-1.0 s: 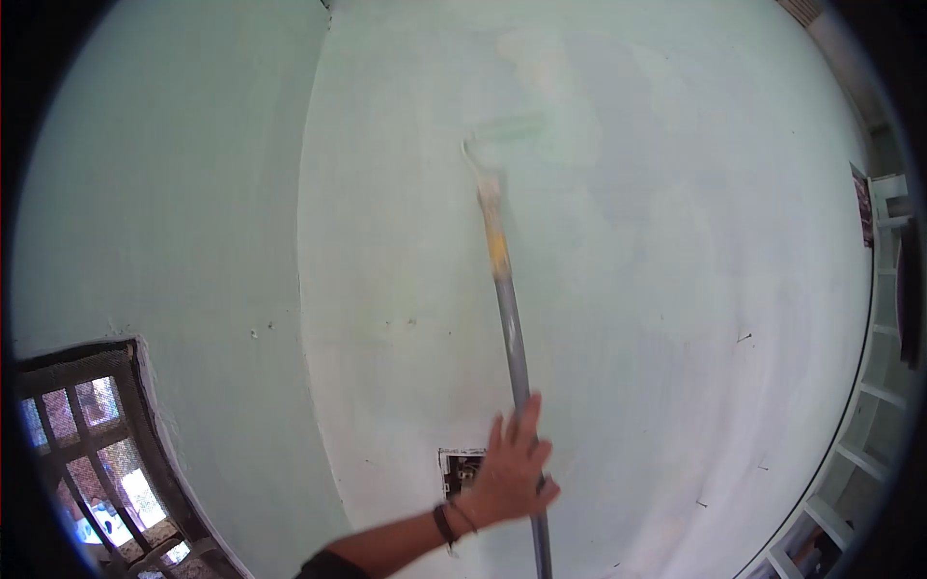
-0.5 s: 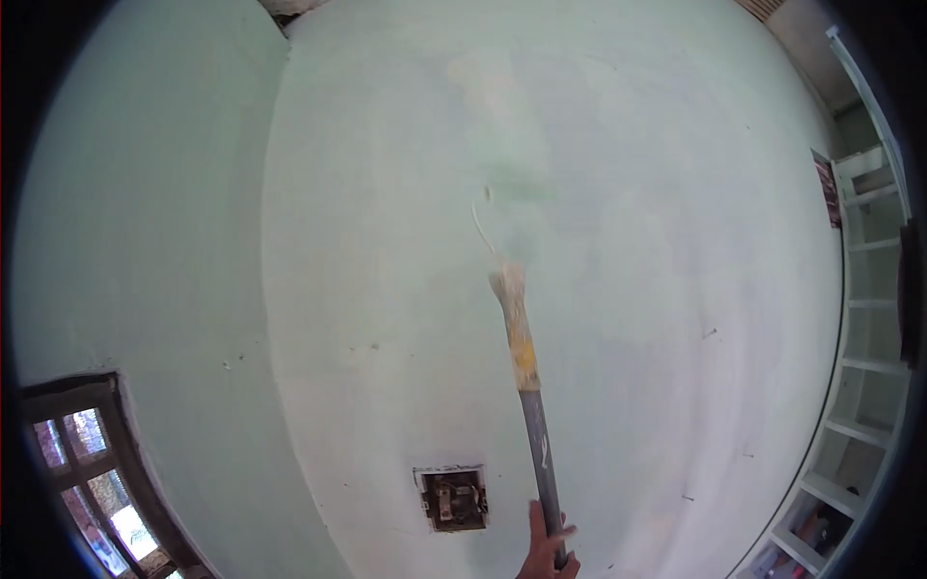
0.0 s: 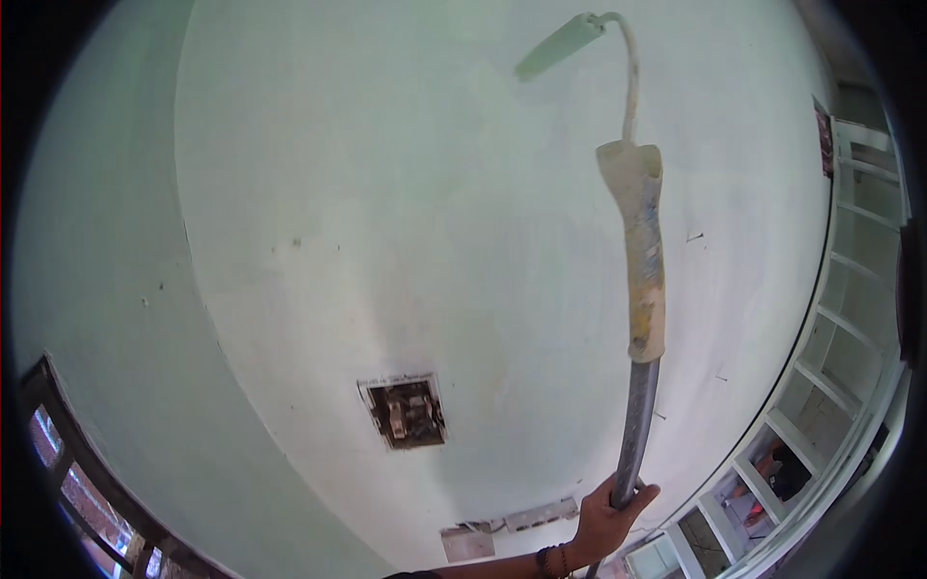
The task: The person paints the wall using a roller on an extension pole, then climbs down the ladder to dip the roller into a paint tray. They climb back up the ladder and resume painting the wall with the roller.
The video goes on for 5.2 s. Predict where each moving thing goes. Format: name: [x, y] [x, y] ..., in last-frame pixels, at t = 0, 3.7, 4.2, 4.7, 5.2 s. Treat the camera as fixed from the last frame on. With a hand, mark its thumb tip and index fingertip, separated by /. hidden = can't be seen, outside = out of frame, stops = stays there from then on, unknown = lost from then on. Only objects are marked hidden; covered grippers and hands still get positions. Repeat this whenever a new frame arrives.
paint roller on gray extension pole: hidden [794, 343] [755, 461] [674, 540] [620, 573]

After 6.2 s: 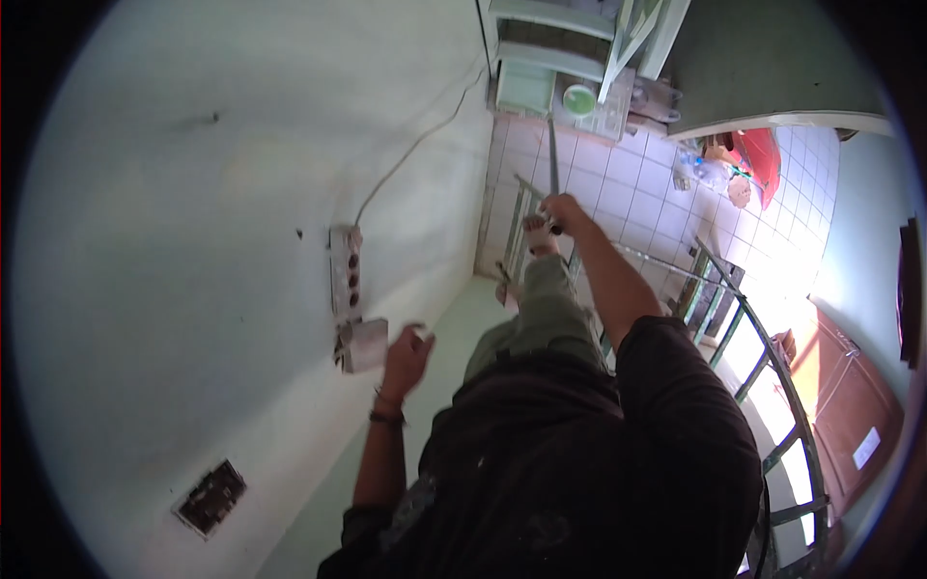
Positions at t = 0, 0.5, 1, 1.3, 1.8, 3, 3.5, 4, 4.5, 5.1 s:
paint roller on gray extension pole: [553, 166] [602, 208] [594, 234] [610, 299] [614, 223] [587, 212] [616, 245] [613, 255] [586, 208] [541, 181]
left hand: [432, 337]/[421, 327] [468, 307]/[461, 297] [562, 319]/[558, 293] [701, 520]/[737, 483] [701, 433]/[719, 416] [698, 436]/[703, 427] [699, 430]/[710, 412] [701, 434]/[709, 417] [588, 233]/[581, 219] [545, 202]/[546, 208]
right hand: [542, 201]/[540, 209] [607, 279]/[612, 272] [613, 306]/[622, 289] [623, 370]/[632, 350] [622, 304]/[625, 291] [612, 309]/[624, 292] [616, 304]/[624, 300] [606, 292]/[614, 285] [574, 270]/[584, 269] [580, 318]/[585, 307]

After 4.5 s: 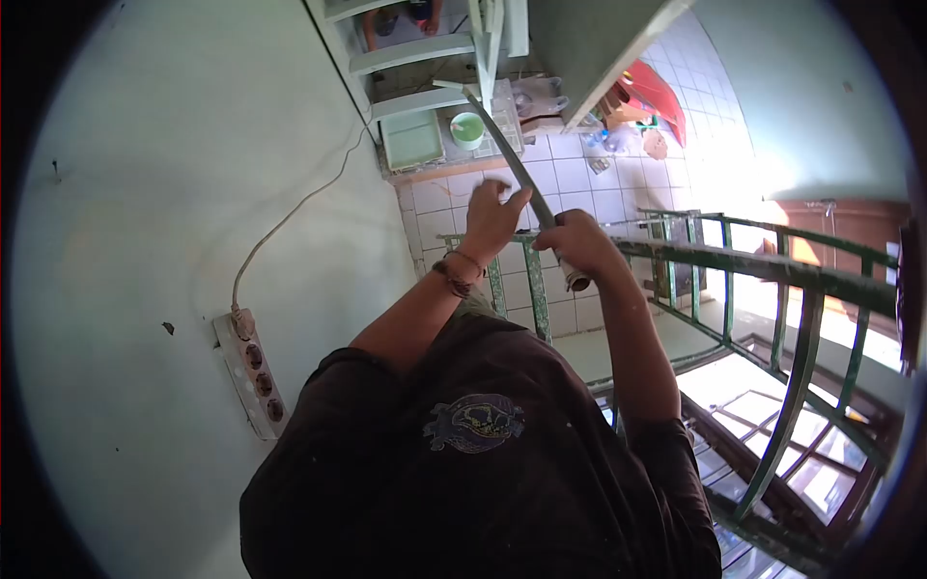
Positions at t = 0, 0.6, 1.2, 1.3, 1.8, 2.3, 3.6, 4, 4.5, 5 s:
paint roller on gray extension pole: [513, 159] [452, 182] [438, 169] [436, 168] [435, 141] [439, 147] [446, 154] [439, 154] stops
left hand: [531, 191]/[514, 182] [466, 204]/[471, 210] [465, 202]/[471, 213] [463, 204]/[468, 215] [434, 221]/[438, 238] [431, 237]/[434, 251] [436, 248]/[432, 260] [424, 243]/[420, 256] stops
right hand: [538, 243]/[550, 242] [582, 288]/[579, 272] [453, 214]/[456, 220] [454, 218]/[459, 221] [445, 175]/[450, 181] [453, 187]/[459, 187] [469, 199]/[474, 195] [461, 197]/[467, 192] [468, 194]/[473, 187] [468, 200]/[474, 189]

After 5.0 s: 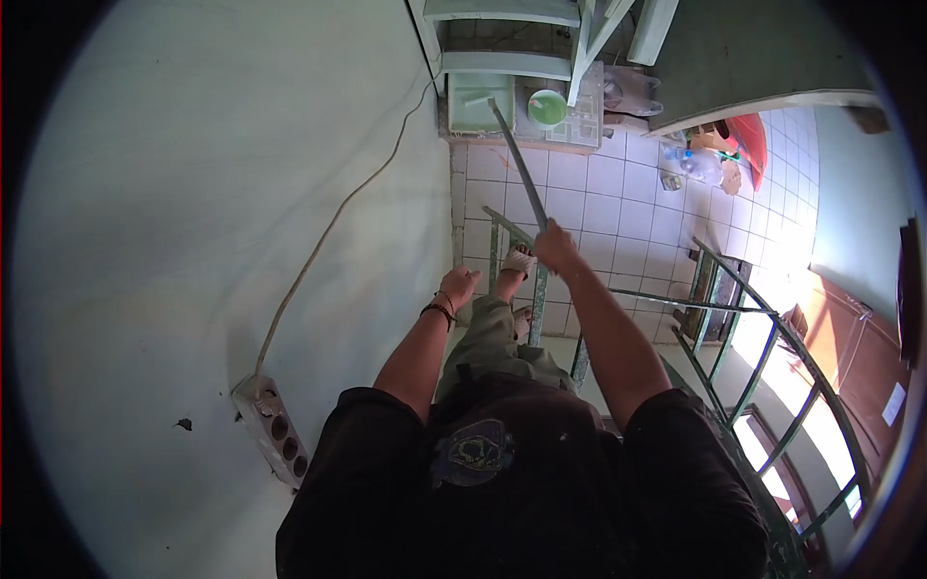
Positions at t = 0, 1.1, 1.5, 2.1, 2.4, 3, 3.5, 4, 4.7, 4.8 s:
paint roller on gray extension pole: [521, 168] [533, 247] [582, 358] [866, 174] hidden hidden hidden hidden hidden hidden
left hand: [478, 273]/[468, 284] [471, 309]/[464, 325] [546, 315]/[540, 323] [715, 464]/[699, 417] outside unknown
right hand: [544, 246]/[552, 228] [556, 315]/[560, 321] [605, 448]/[608, 443] [595, 496]/[607, 474] [558, 490]/[573, 480] outside unknown

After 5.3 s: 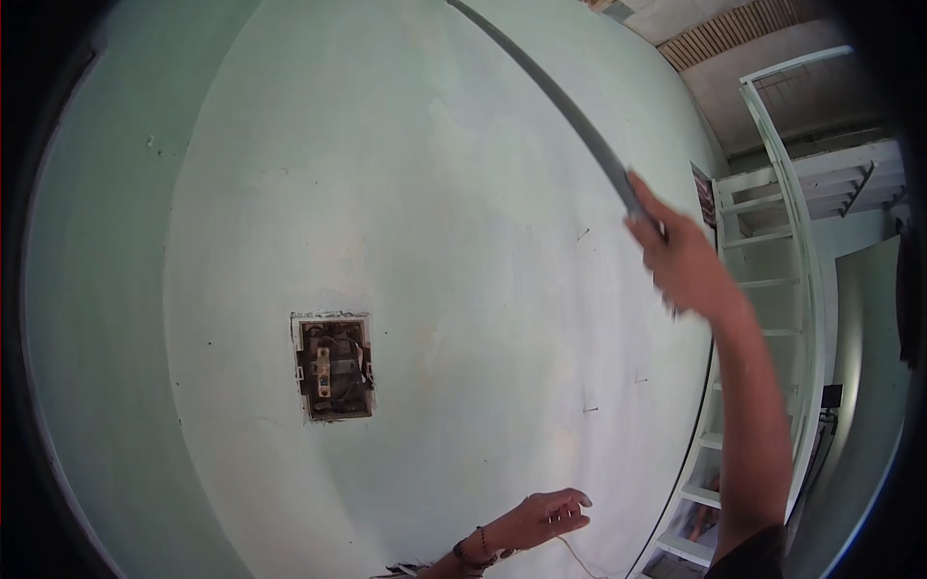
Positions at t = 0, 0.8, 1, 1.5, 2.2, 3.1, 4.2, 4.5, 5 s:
paint roller on gray extension pole: [550, 91] [560, 266] [542, 336] [598, 460] [530, 326] [580, 283] [567, 261] [539, 344] [547, 375]
left hand: [583, 517]/[587, 506] [560, 480]/[564, 473] [561, 487]/[562, 482] [559, 504]/[559, 492] [587, 420]/[583, 414] [590, 321]/[598, 307] [533, 244]/[554, 221] [555, 372]/[565, 359] unknown
right hand: [638, 236]/[639, 192] [609, 489]/[626, 448] [587, 556]/[603, 527] [599, 558]/[614, 528] outside/[616, 557] [649, 520]/[665, 487] [630, 505]/[649, 463] outside/[624, 568] unknown

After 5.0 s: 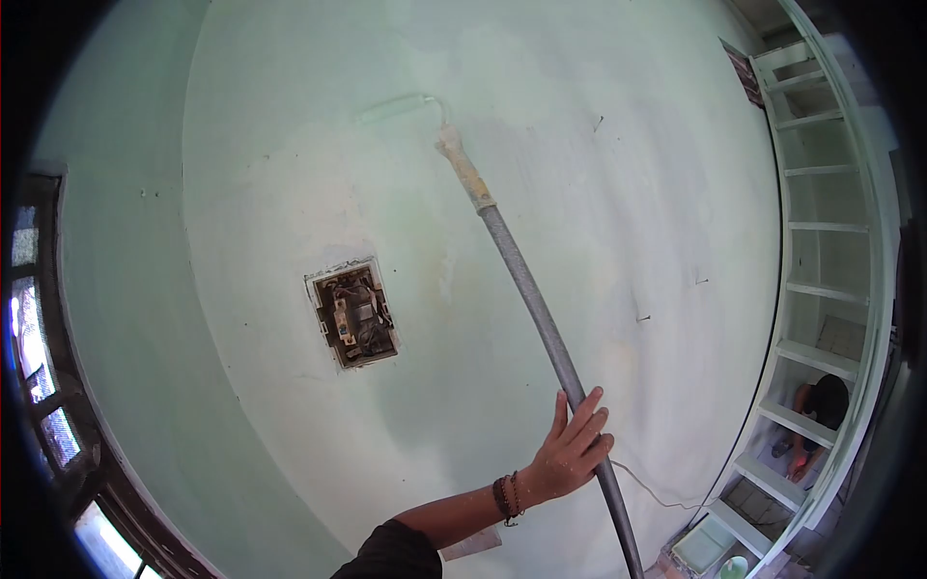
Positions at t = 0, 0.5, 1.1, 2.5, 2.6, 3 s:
paint roller on gray extension pole: [559, 289] [580, 313] [605, 186] [586, 263] [585, 267] [600, 152]

